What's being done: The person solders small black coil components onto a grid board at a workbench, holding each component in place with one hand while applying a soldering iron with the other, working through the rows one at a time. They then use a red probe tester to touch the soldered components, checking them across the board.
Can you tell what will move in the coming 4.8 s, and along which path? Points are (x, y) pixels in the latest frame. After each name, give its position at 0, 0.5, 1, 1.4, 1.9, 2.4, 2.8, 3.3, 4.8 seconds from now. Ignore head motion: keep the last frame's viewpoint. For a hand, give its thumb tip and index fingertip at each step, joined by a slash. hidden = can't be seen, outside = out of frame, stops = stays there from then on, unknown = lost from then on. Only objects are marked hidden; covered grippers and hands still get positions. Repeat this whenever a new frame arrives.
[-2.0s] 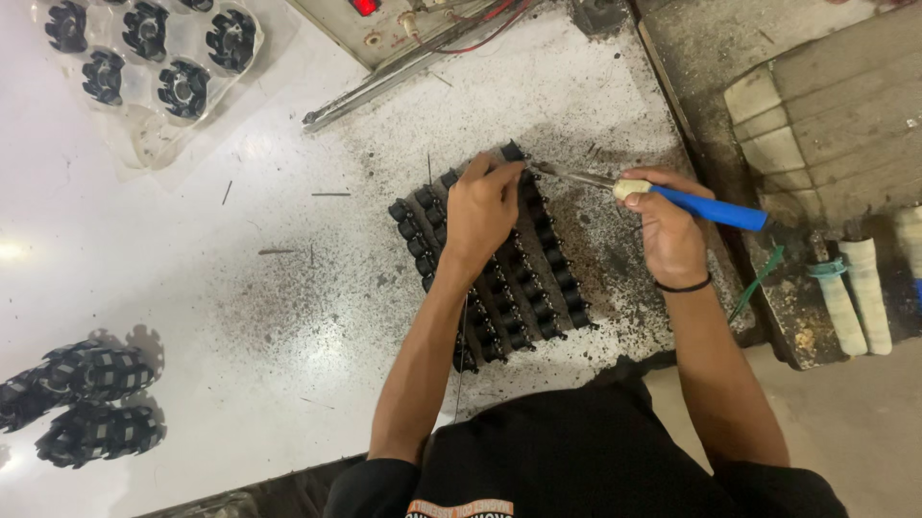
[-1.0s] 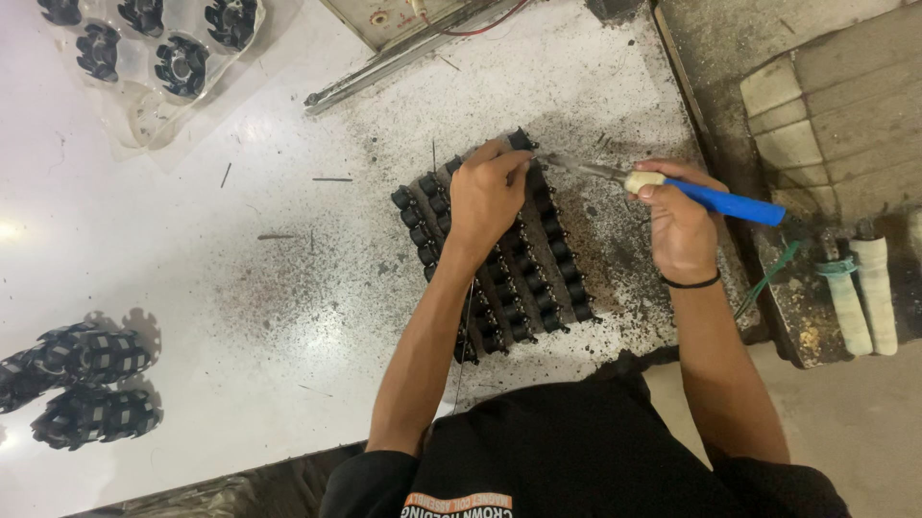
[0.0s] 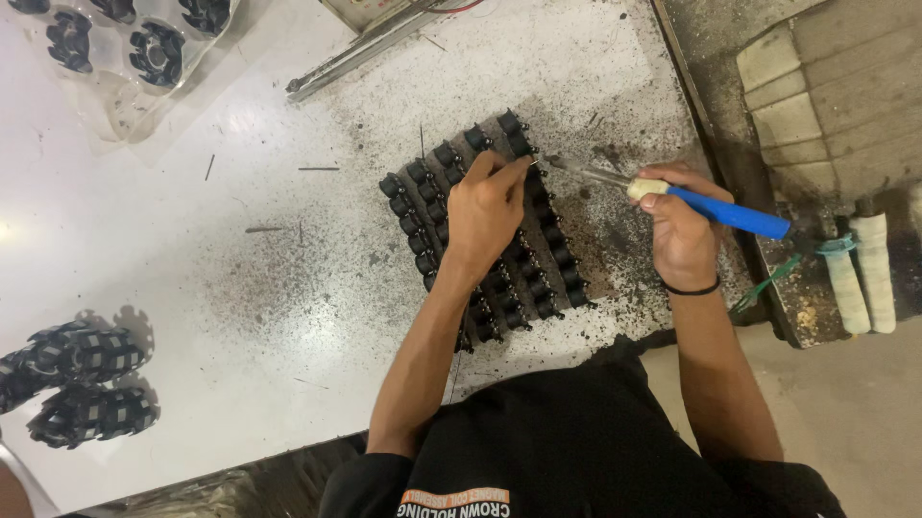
blue-handled soldering iron: (666, 191) (667, 190) (670, 190) (668, 191) (681, 217) (682, 213) (684, 213) (687, 216) (699, 243)
thin solder wire: (534, 161) (536, 161) (536, 162) (537, 162) (543, 181) (549, 179) (548, 179) (546, 179) (560, 204)
left hand: (520, 172)/(528, 158) (528, 168)/(533, 160) (525, 171)/(531, 162) (525, 167)/(530, 161) (523, 194)/(531, 180) (535, 193)/(541, 181) (536, 194)/(545, 187) (537, 199)/(543, 190) (546, 219)/(554, 206)
right hand: (653, 201)/(649, 178) (657, 198)/(655, 175) (664, 196)/(663, 173) (656, 199)/(657, 178) (669, 225)/(674, 199) (668, 224)/(662, 197) (671, 223)/(670, 197) (678, 222)/(678, 196) (684, 255)/(680, 227)

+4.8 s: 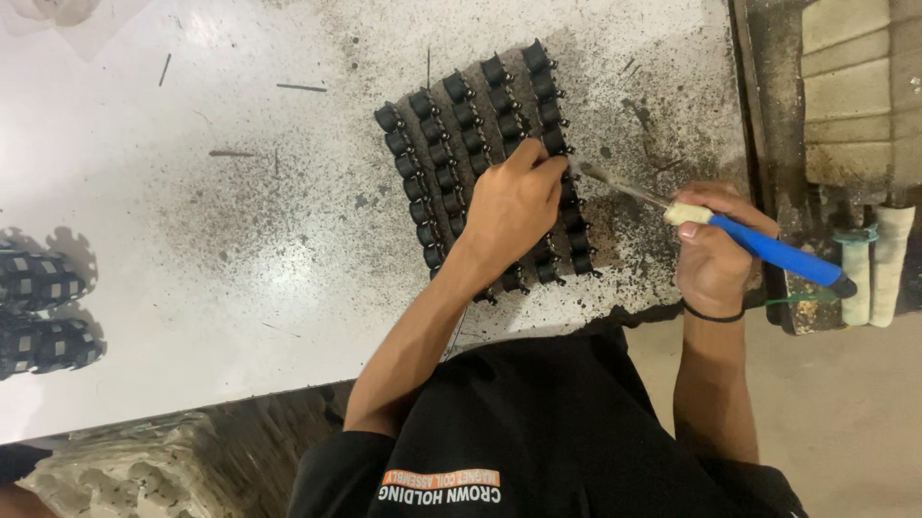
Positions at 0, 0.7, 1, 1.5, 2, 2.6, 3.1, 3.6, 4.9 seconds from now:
blue-handled soldering iron: (709, 220) (714, 216) (718, 216) (718, 218) (757, 219) (728, 243) (732, 233) (739, 236) (739, 269)
thin solder wire: (571, 163) (571, 165) (571, 163) (569, 161) (560, 168) (577, 185) (579, 187) (579, 189) (583, 211)
left hand: (553, 178)/(564, 164) (554, 183)/(567, 168) (553, 175)/(567, 164) (554, 173)/(564, 164) (549, 174)/(550, 167) (563, 210)/(576, 190) (566, 212)/(575, 191) (563, 201)/(571, 193) (562, 236)/(576, 208)
right hand: (691, 231)/(692, 201) (703, 227)/(701, 198) (705, 225)/(714, 195) (707, 226)/(712, 198) (731, 234)/(728, 204) (715, 258)/(714, 227) (722, 248)/(713, 220) (726, 247)/(723, 221) (724, 285)/(722, 254)

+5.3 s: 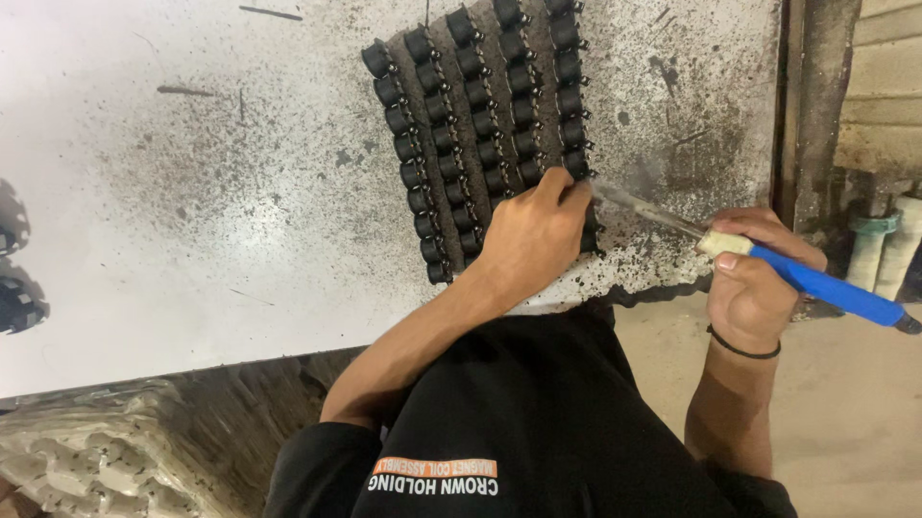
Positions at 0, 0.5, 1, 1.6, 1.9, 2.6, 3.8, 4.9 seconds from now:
blue-handled soldering iron: (748, 248) (750, 245) (762, 249) (755, 249) (745, 256) (752, 281) (755, 284) (756, 314)
thin solder wire: (592, 183) (593, 187) (594, 184) (594, 178) (595, 180) (593, 214) (594, 215) (593, 241)
left hand: (575, 208)/(585, 185) (580, 212)/(587, 190) (573, 206)/(584, 190) (572, 200)/(587, 180) (570, 203)/(586, 184) (570, 244)/(587, 215) (570, 244)/(587, 215) (564, 272)/(585, 240)
right hand: (730, 266)/(724, 233) (735, 262)/(728, 231) (735, 269)/(738, 235) (733, 265)/(732, 228) (721, 273)/(719, 240) (729, 297)/(728, 264) (738, 295)/(736, 267) (736, 332)/(731, 296)

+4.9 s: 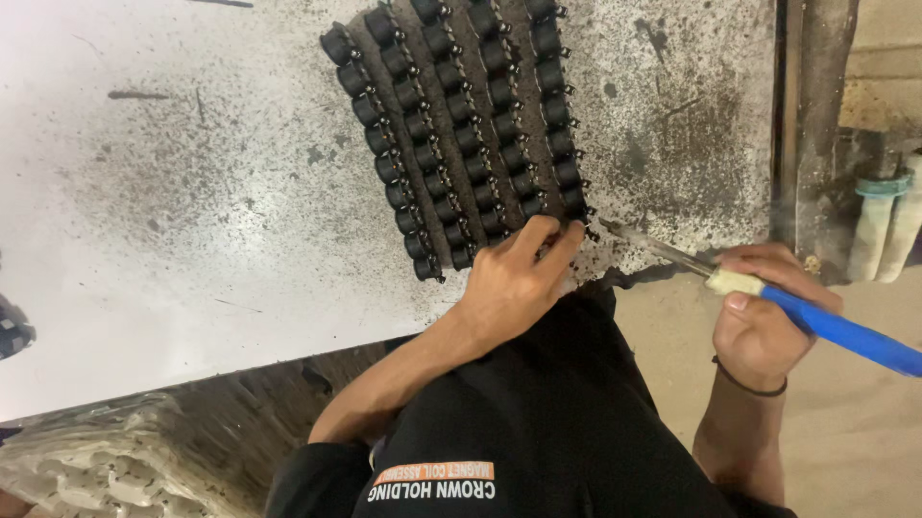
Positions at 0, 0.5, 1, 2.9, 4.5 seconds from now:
blue-handled soldering iron: (759, 288) (755, 291) (754, 287) outside outside
thin solder wire: (586, 224) (589, 225) (589, 223) hidden (478, 243)
left hand: (558, 258)/(577, 224) (565, 261)/(582, 227) (567, 262)/(582, 223) (421, 360)/(431, 365) (463, 204)/(468, 209)
right hand: (738, 308)/(733, 271) (734, 311)/(730, 275) (732, 300)/(723, 273) outside unknown

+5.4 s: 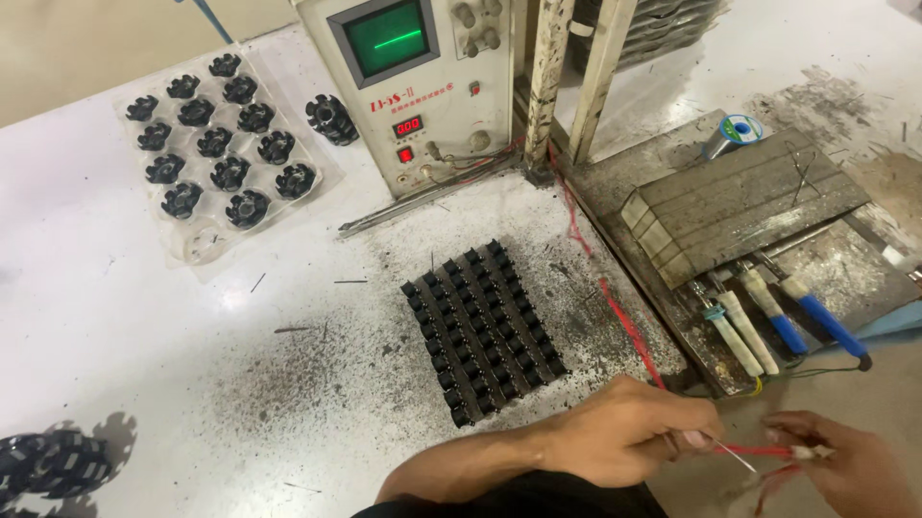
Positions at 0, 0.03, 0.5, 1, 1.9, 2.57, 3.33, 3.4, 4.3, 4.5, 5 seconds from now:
test probe with red leads: (742, 450) (740, 447) (840, 478) (683, 379) (655, 360) (648, 341) (644, 314) (637, 312) (621, 283) (604, 277) (594, 261)
thin solder wire: (735, 456) (723, 455) (679, 514) hidden hidden hidden hidden hidden hidden hidden hidden
left hand: (686, 446)/(690, 448) (677, 443)/(679, 447) (636, 502)/(669, 505) (618, 513)/(642, 513) (639, 511)/(650, 507) outside/(654, 512) outside/(659, 512) outside/(659, 514) outside outside outside/(663, 517)
right hand: (785, 442)/(773, 415) (780, 440)/(767, 413) outside (627, 364)/(619, 348) (603, 365)/(596, 356) (595, 345)/(589, 335) (587, 322)/(580, 309) (583, 317)/(577, 304) (564, 287)/(558, 275) (551, 279)/(547, 268) (538, 260)/(534, 250)

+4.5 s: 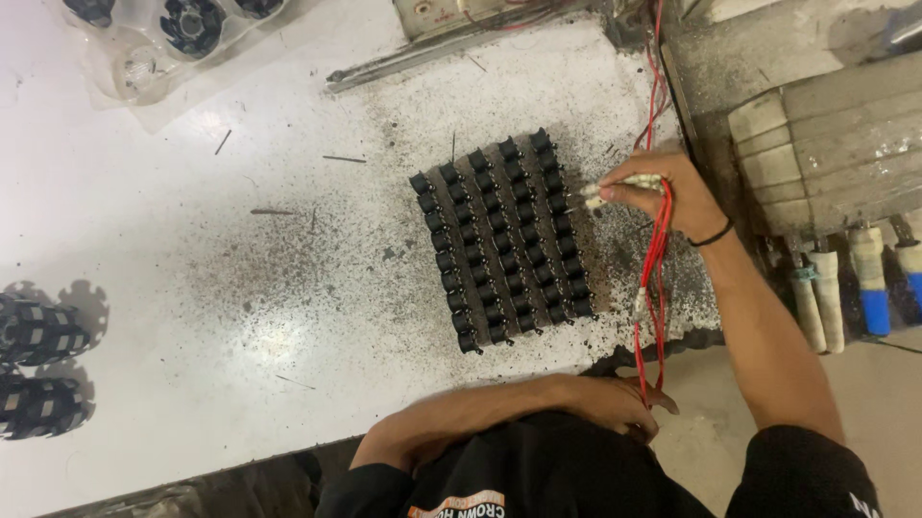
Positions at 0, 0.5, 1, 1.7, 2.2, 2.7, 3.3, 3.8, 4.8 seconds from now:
test probe with red leads: (666, 201) (660, 179) (661, 148) (669, 132) (643, 125) (601, 134) (602, 157) (615, 182) (642, 236)
thin solder wire: hidden hidden hidden (675, 404) (675, 408) (675, 413) (694, 444) (694, 461) (714, 495)
left hand: (642, 450)/(644, 447) (648, 448)/(647, 445) (637, 431)/(645, 432) (642, 397)/(647, 402) (656, 390)/(662, 395) (656, 398)/(651, 407) (663, 430)/(656, 440) (669, 438)/(663, 447) (667, 468)/(676, 472)
right hand: (600, 196)/(598, 181) (591, 170)/(588, 154) (596, 149)/(595, 135) (591, 132)/(589, 117) (577, 127)/(575, 111) (541, 138)/(537, 121) (544, 157)/(539, 141) (565, 180)/(561, 165) (589, 230)/(586, 215)

